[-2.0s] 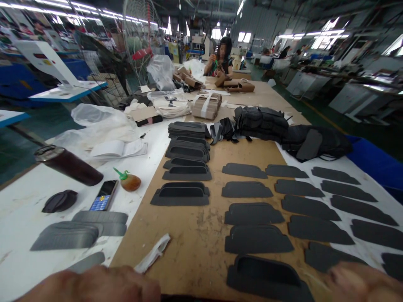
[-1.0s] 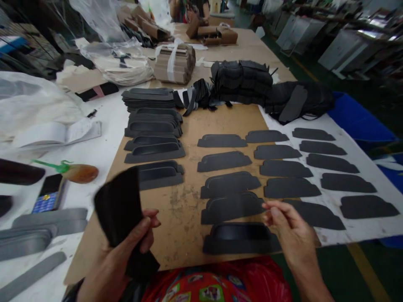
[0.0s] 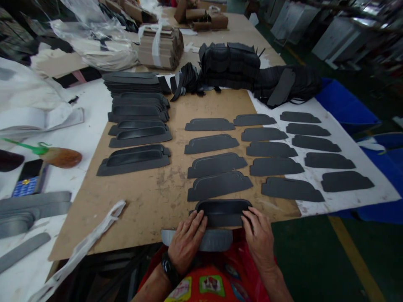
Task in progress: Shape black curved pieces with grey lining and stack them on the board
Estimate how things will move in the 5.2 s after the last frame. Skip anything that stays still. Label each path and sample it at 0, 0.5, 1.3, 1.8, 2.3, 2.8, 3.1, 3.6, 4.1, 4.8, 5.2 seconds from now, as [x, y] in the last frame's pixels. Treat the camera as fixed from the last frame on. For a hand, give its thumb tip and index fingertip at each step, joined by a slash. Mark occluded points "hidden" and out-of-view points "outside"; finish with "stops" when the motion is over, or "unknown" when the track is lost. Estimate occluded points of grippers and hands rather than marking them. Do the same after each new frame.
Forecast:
bunch of grey-backed curved strips: [198, 240] [196, 241] [197, 241] [195, 243] [193, 245] [191, 245] [190, 246] [189, 246] [192, 246] [196, 239] [195, 240]
black curved piece with glossy strip attached: [224, 213] [223, 212] [224, 212] [224, 214] [228, 216] [229, 217] [231, 217] [230, 216] [227, 213] [223, 214] [223, 214]
left hand: [192, 234]/[207, 220] [192, 234]/[207, 220] [192, 235]/[207, 219] [193, 237]/[205, 221] [193, 239]/[203, 226] [194, 239]/[202, 227] [195, 240]/[202, 227] [195, 239]/[203, 227] [187, 238]/[202, 223] [190, 233]/[206, 216] [191, 234]/[209, 219]
right hand: [244, 219]/[242, 213] [248, 218]/[246, 213] [248, 215]/[247, 212] [245, 212]/[249, 206] [207, 217]/[206, 209] [204, 219]/[201, 213] [204, 218]/[202, 216] [204, 219]/[200, 216] [205, 222]/[199, 212] [251, 213]/[250, 205] [250, 211]/[249, 204]

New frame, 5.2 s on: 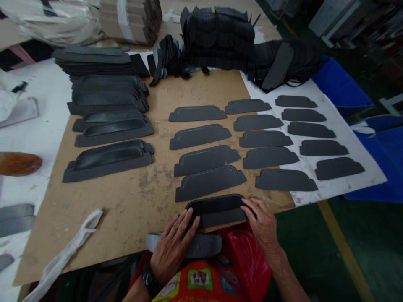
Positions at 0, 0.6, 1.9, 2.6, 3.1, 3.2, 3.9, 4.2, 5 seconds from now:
bunch of grey-backed curved strips: [185, 246] [185, 249] [155, 248] [114, 247] [149, 228] [155, 225] [179, 249] [188, 226] [181, 230]
black curved piece with glossy strip attached: [216, 211] [219, 212] [187, 205] [106, 170] stops
left hand: [181, 239]/[200, 221] [183, 238]/[199, 220] [132, 256]/[137, 236] [108, 234]/[145, 239] [154, 217]/[171, 233] [162, 215]/[170, 240] [171, 247]/[183, 227] [186, 221]/[198, 204] [180, 225]/[190, 208]

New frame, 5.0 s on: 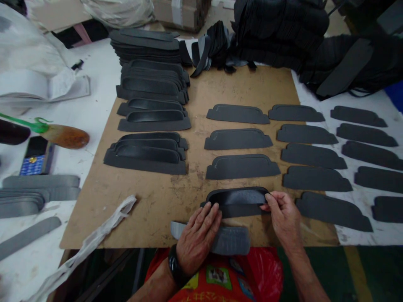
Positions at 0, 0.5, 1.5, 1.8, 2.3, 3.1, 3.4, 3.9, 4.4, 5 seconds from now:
right hand: [268, 195]/[269, 196] [266, 193]/[266, 195] [266, 193]/[266, 196] [266, 192]/[265, 194] [264, 190]/[268, 188] [266, 194]/[269, 191] [267, 194]/[269, 191] [274, 192]/[277, 188] [287, 203]/[285, 199] [271, 195]/[271, 196]

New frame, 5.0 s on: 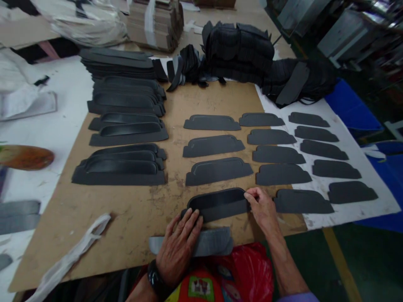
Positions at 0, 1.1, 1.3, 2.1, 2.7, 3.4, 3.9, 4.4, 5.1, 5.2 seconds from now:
bunch of grey-backed curved strips: [192, 242] [186, 244] [187, 240] [179, 239] [161, 249] [155, 253] [152, 253] [91, 236] [167, 216] [176, 212]
dark notched curved panel: [219, 208] [219, 208] [219, 208] [212, 217] [199, 223] [197, 227] [195, 228] [157, 182] [126, 160] [126, 160]
glossy black curved strip: [217, 200] [220, 199] [220, 198] [215, 202] [200, 210] [199, 213] [197, 218] [161, 172] [129, 150] [129, 150]
left hand: [193, 237]/[204, 220] [185, 236]/[196, 217] [183, 234]/[195, 216] [181, 233]/[186, 217] [174, 255]/[172, 224] [167, 261]/[168, 226] [159, 251]/[165, 228] [82, 259]/[105, 229] [176, 205]/[189, 218] [184, 201]/[193, 214]
right hand: [247, 194]/[247, 195] [238, 194]/[247, 195] [239, 193]/[247, 195] [238, 200]/[241, 201] [227, 210]/[229, 211] [216, 222]/[218, 206] [217, 220]/[220, 219] [178, 179]/[181, 167] [200, 178]/[201, 175] [208, 177]/[206, 175]

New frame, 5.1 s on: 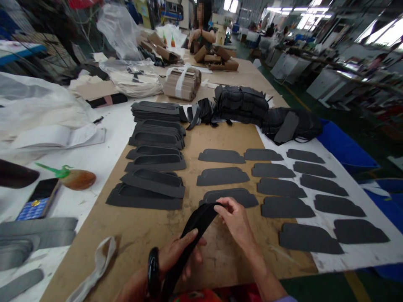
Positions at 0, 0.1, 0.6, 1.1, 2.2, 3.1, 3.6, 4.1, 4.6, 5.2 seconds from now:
bunch of grey-backed curved strips: [189, 239] [196, 236] [214, 228] [195, 228] [212, 234] [210, 230] [210, 228] stops
glossy black curved strip: hidden hidden hidden [232, 202] [226, 201] stops
left hand: [198, 228]/[205, 244] [204, 226]/[208, 240] [223, 222]/[224, 237] [192, 236]/[194, 243] [208, 230]/[215, 217] [207, 226]/[215, 211] [205, 225]/[213, 209] stops
right hand: [216, 206]/[216, 203] [222, 205]/[220, 203] [238, 211]/[233, 205] [252, 194]/[252, 198] [246, 197]/[249, 201] [244, 195]/[247, 199] stops

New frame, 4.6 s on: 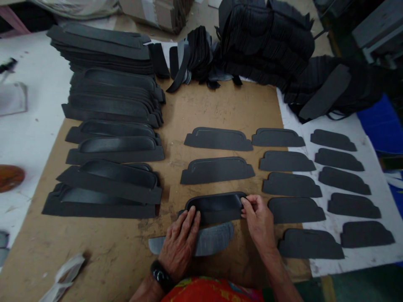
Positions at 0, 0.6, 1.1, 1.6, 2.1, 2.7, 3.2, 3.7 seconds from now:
bunch of grey-backed curved strips: [193, 242] [197, 243] [192, 242] [193, 241] [193, 242] [182, 248] [186, 244] [173, 248]
left hand: [185, 236]/[200, 216] [187, 238]/[200, 216] [186, 235]/[199, 215] [187, 235]/[200, 214] [186, 235]/[200, 215] [170, 248]/[188, 222] [179, 237]/[194, 219] [168, 244]/[184, 222]
right hand: [245, 199]/[245, 202] [244, 199]/[245, 203] [243, 197]/[245, 201] [246, 196]/[248, 196] [262, 216]/[254, 204] [253, 223]/[245, 204] [253, 222]/[245, 204] [259, 210]/[251, 201]

